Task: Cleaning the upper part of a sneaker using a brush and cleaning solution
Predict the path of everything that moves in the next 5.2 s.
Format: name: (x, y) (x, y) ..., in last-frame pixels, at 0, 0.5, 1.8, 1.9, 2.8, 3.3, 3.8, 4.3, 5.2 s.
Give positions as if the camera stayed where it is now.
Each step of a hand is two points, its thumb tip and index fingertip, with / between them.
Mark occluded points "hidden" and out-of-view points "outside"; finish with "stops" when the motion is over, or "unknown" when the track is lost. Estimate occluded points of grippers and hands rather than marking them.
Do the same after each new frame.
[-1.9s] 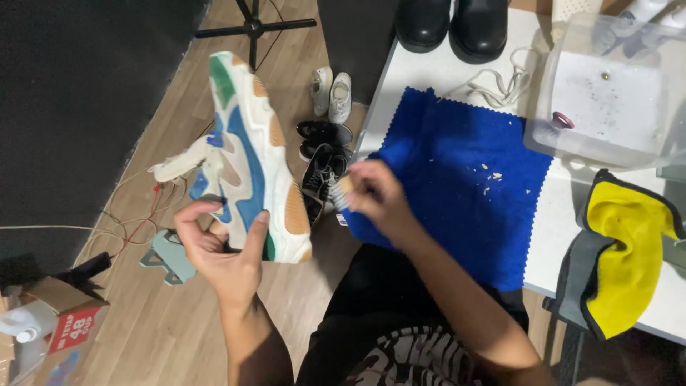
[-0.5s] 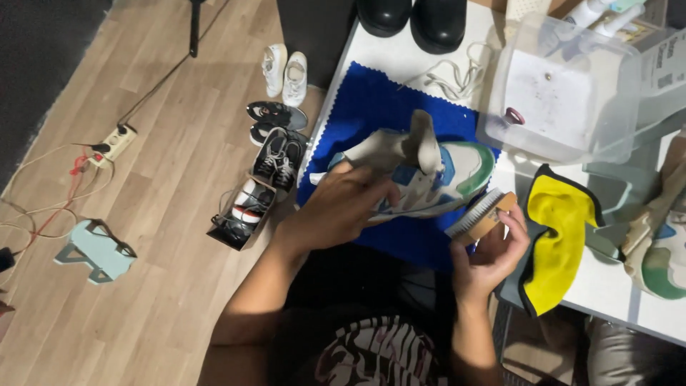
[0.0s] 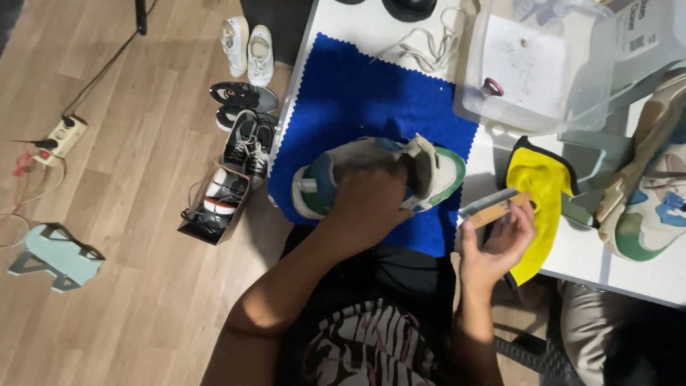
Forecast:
white, blue and green sneaker: (381, 177) (381, 174) (367, 172) (344, 168) (336, 177) (337, 180) (335, 179) (338, 183) (370, 171)
wooden shoe brush: (495, 209) (449, 201) (532, 213) (508, 209) (416, 204) (446, 178) (505, 198) (423, 232) (434, 244)
left hand: (409, 214)/(401, 173) (404, 179)/(399, 195) (357, 192)/(384, 177) (327, 196)/(335, 208) (375, 213)/(354, 201) (376, 212)/(352, 203) (380, 222)/(369, 189) (357, 203)/(367, 174) (362, 163)/(360, 142)
right hand: (466, 221)/(517, 210) (413, 216)/(451, 193) (511, 232)/(558, 212) (486, 230)/(533, 209) (387, 233)/(413, 201) (419, 204)/(445, 165) (476, 221)/(523, 194) (411, 263)/(427, 222) (415, 280)/(438, 239)

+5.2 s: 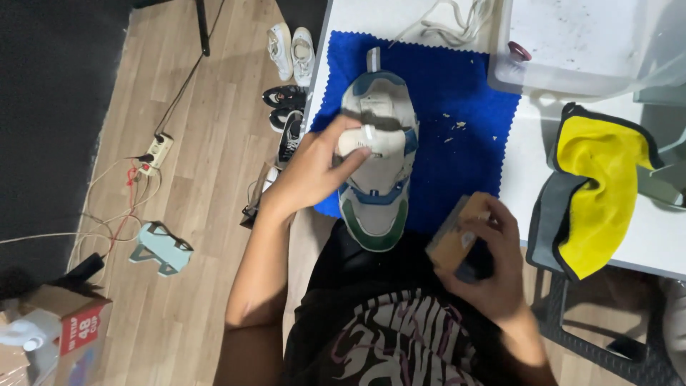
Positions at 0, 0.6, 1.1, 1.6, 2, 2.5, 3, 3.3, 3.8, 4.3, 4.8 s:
wooden shoe brush: (459, 233) (412, 228) (448, 192) (482, 201) (462, 205) (420, 155) (424, 155) (413, 187) (436, 172) (413, 168) (450, 133)
left hand: (368, 153)/(366, 133) (407, 188)/(388, 189) (394, 181)/(380, 189) (407, 160)/(379, 129) (394, 161)/(392, 157) (378, 147)/(383, 144) (381, 151)/(385, 148) (386, 154)/(391, 147) stops
right hand: (440, 270)/(462, 227) (393, 268)/(403, 227) (424, 227)/(447, 188) (452, 235)/(500, 188) (435, 239)/(476, 195) (391, 182)/(420, 141) (396, 191)/(424, 143) (392, 229)/(412, 183) (417, 218)/(440, 163) (390, 210)/(407, 161) (414, 164)/(452, 118)

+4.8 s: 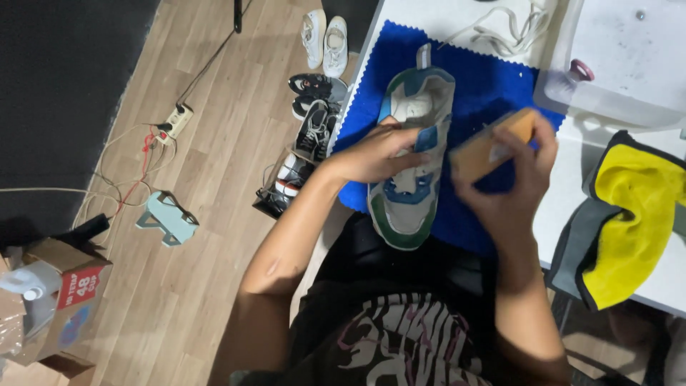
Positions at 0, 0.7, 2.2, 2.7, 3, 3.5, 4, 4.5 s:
wooden shoe brush: (493, 146) (472, 154) (455, 211) (454, 213) (454, 214) (451, 214) (513, 177) (517, 174)
left hand: (421, 159)/(428, 153) (430, 155)/(440, 149) (425, 183)/(423, 166) (424, 184)/(423, 167) (424, 184)/(425, 166) (425, 187)/(421, 168) (425, 188)/(428, 180) (425, 190)/(412, 180)
right hand: (450, 172)/(499, 131) (432, 187)/(480, 153) (435, 249)/(435, 194) (433, 253)/(432, 189) (433, 253)/(433, 196) (429, 253)/(436, 182) (476, 202)/(511, 157) (433, 181)/(437, 174)

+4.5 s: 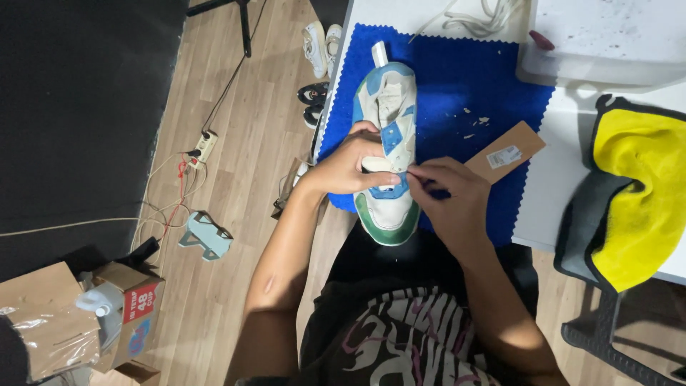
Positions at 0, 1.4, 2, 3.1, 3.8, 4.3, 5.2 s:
right hand: (407, 175)/(410, 168) (463, 147)/(453, 154) (408, 178)/(408, 178) (408, 180)/(408, 173) (401, 183)/(401, 193) (461, 135)/(451, 133) (463, 131)/(451, 133)

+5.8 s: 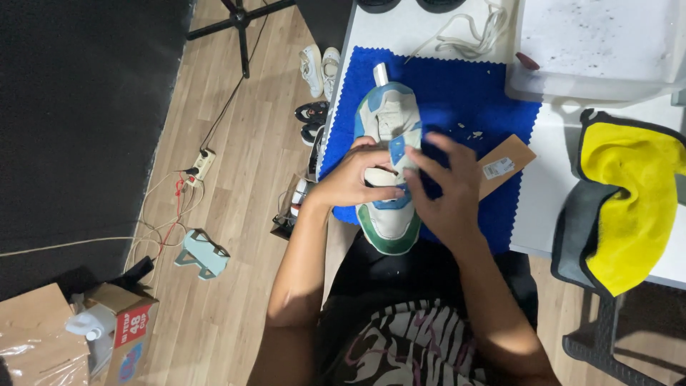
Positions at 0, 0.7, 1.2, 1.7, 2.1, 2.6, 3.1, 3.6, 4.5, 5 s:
left hand: (405, 198)/(398, 181) (402, 200)/(395, 185) (404, 202)/(396, 188) (399, 201)/(397, 189) (398, 200)/(398, 188) (397, 199)/(396, 188) (399, 200)/(396, 190) (399, 201)/(396, 190) (395, 197)/(394, 189) (401, 188)/(381, 179)
right hand: (410, 167)/(407, 148) (402, 178)/(399, 179) (437, 173)/(432, 176) (405, 193)/(408, 188) (402, 192)/(408, 186) (405, 192)/(407, 192) (404, 195)/(405, 191) (404, 195)/(405, 193) (461, 146)/(448, 154) (462, 198)/(487, 155)

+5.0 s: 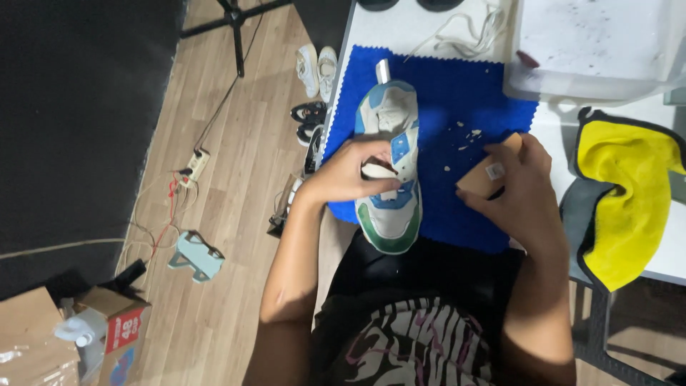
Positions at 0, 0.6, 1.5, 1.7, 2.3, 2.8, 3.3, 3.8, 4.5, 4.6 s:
wooden shoe brush: (494, 168) (511, 162) (448, 146) (480, 140) (465, 136) (432, 157) (476, 120) (424, 152) (457, 132) (427, 152)
left hand: (401, 184)/(381, 175) (425, 192)/(401, 175) (417, 192)/(400, 185) (420, 190)/(402, 185) (420, 190)/(410, 178) (423, 189)/(409, 180) (406, 188)/(409, 181) (399, 195)/(416, 173) (407, 186)/(420, 160) (402, 196)/(419, 162)
right hand: (462, 194)/(486, 151) (472, 187)/(537, 141) (411, 165)/(456, 132) (433, 169)/(494, 137) (418, 167)/(463, 129) (397, 189)/(424, 143) (428, 148)/(475, 109) (395, 185)/(409, 145) (425, 169)/(458, 115) (397, 183)/(418, 137)

